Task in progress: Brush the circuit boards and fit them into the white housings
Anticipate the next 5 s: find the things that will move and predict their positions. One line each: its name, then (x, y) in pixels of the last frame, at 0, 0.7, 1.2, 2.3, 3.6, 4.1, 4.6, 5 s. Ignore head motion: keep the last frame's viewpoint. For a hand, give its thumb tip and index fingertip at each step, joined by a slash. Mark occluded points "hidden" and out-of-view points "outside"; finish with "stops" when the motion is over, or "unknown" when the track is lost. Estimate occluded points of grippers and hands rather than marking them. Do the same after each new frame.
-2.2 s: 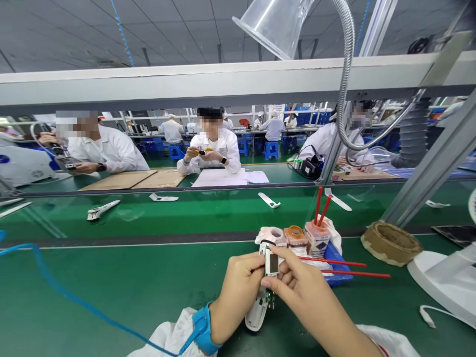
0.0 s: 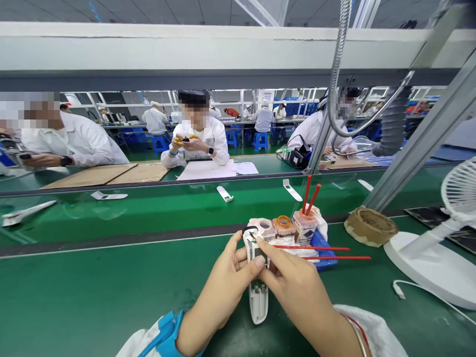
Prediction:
white plastic housing: (257, 280) (251, 273) (248, 268) (254, 251) (241, 205) (259, 197) (247, 195) (243, 199)
green circuit board with display: (259, 262) (250, 258) (246, 254) (249, 233) (240, 199) (260, 191) (248, 191) (244, 196)
red-handled flat brush: (305, 248) (305, 248) (305, 248) (305, 248) (305, 248) (305, 248) (309, 251) (315, 260)
left hand: (262, 254)/(248, 228) (257, 245)/(251, 228) (254, 242)/(249, 224) (253, 218)/(254, 214) (243, 189)/(236, 186) (263, 185)/(255, 179) (250, 183)/(246, 181) (233, 220)/(234, 235)
right hand: (259, 262)/(256, 242) (250, 265)/(258, 241) (249, 264)/(259, 256) (248, 244)/(244, 260) (313, 258)/(306, 253) unknown

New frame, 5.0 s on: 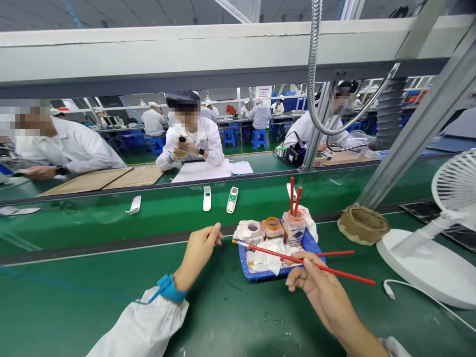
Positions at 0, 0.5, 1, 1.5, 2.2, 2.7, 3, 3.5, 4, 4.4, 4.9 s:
red-handled flat brush: (301, 262) (308, 258) (317, 259) (316, 258) (310, 259) stops
left hand: (220, 223)/(222, 238) (223, 261)/(223, 268) (233, 257)/(242, 255) (225, 261)/(239, 257) (223, 264)/(239, 261) (223, 263)/(240, 261) (224, 267)/(240, 260) (233, 277)/(247, 263) (233, 268)/(243, 263) (233, 257)/(243, 258) (233, 256)/(241, 256)
right hand: (305, 255)/(293, 257) (314, 255)/(306, 256) (324, 252)/(316, 257) (324, 250)/(317, 255) (318, 250)/(314, 255) (321, 250)/(316, 255) (317, 251)/(314, 255) (318, 252)/(315, 256) (315, 254)/(313, 256) (315, 254)/(315, 259) (317, 252)/(317, 257)

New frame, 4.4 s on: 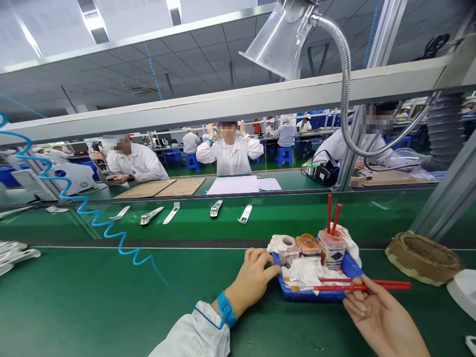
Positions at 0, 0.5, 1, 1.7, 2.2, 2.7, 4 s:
left hand: (270, 266)/(279, 269) (269, 266)/(277, 267) (271, 265)/(277, 266) (256, 254)/(257, 265) (262, 251)/(259, 263) (262, 252)/(264, 260) (259, 254)/(264, 256)
right hand: (359, 277)/(360, 282) (363, 275)/(362, 280) (365, 274)/(364, 281) (369, 273)/(368, 279) (369, 269)/(368, 276) stops

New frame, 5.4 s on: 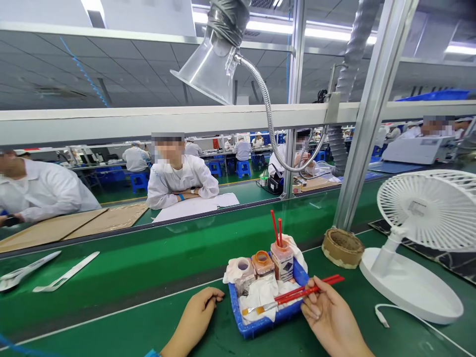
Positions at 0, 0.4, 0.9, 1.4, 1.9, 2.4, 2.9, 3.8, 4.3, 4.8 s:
red-handled flat brush: (300, 295) (304, 292) (305, 292) (289, 252) (301, 239) (265, 251) (276, 261) (299, 320) (298, 319) (298, 290)
left hand: (214, 297)/(224, 296) (218, 294)/(225, 295) (216, 291)/(222, 290) (211, 273)/(215, 286) (213, 279)/(216, 288) (213, 283)/(217, 290) stops
right hand: (313, 276)/(313, 285) (314, 275)/(315, 283) (318, 277)/(315, 286) (278, 250)/(279, 261) (282, 234)/(278, 244) (252, 253)/(254, 265) (260, 261)/(261, 269) (279, 310)/(289, 332) (278, 308)/(269, 315) (273, 290)/(265, 282)

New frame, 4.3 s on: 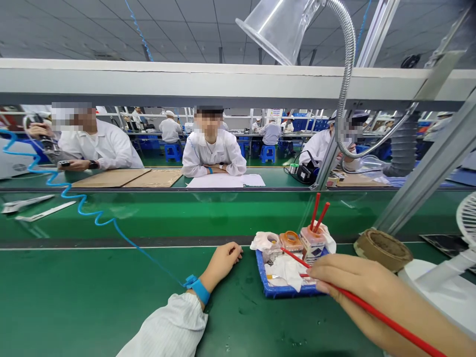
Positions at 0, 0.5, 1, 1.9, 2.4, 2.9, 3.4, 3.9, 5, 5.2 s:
red-handled flat brush: (346, 294) (351, 269) (361, 270) (369, 267) (369, 272) (368, 273) (363, 270) (350, 247) (351, 240) (340, 243)
left hand: (241, 248)/(243, 254) (240, 248)/(243, 254) (236, 254)/(243, 253) (234, 256)/(243, 254) stops
right hand: (324, 279)/(310, 283) (321, 263)/(310, 255) (341, 265)/(334, 265) (365, 263)/(367, 272) (361, 265)/(368, 278) (359, 266)/(363, 276) (351, 263)/(356, 275) (315, 242)/(309, 243) (323, 237)/(319, 251) (313, 239)/(307, 246)

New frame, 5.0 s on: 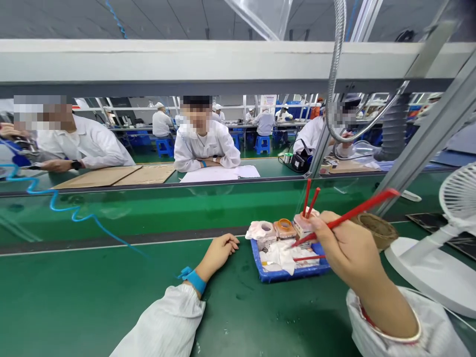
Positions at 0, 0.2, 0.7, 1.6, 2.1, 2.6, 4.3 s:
red-handled flat brush: (336, 222) (327, 225) (326, 222) (271, 278) (185, 253) (184, 255) (195, 266)
left hand: (229, 248)/(238, 243) (229, 247)/(238, 243) (229, 248)/(239, 243) (241, 245)/(256, 260) (189, 218)/(189, 231) (188, 219)/(187, 231) (191, 221)/(195, 242)
right hand: (311, 221)/(307, 235) (301, 223)/(296, 231) (303, 222)/(297, 232) (288, 289)/(270, 266) (317, 254)/(319, 250) unknown

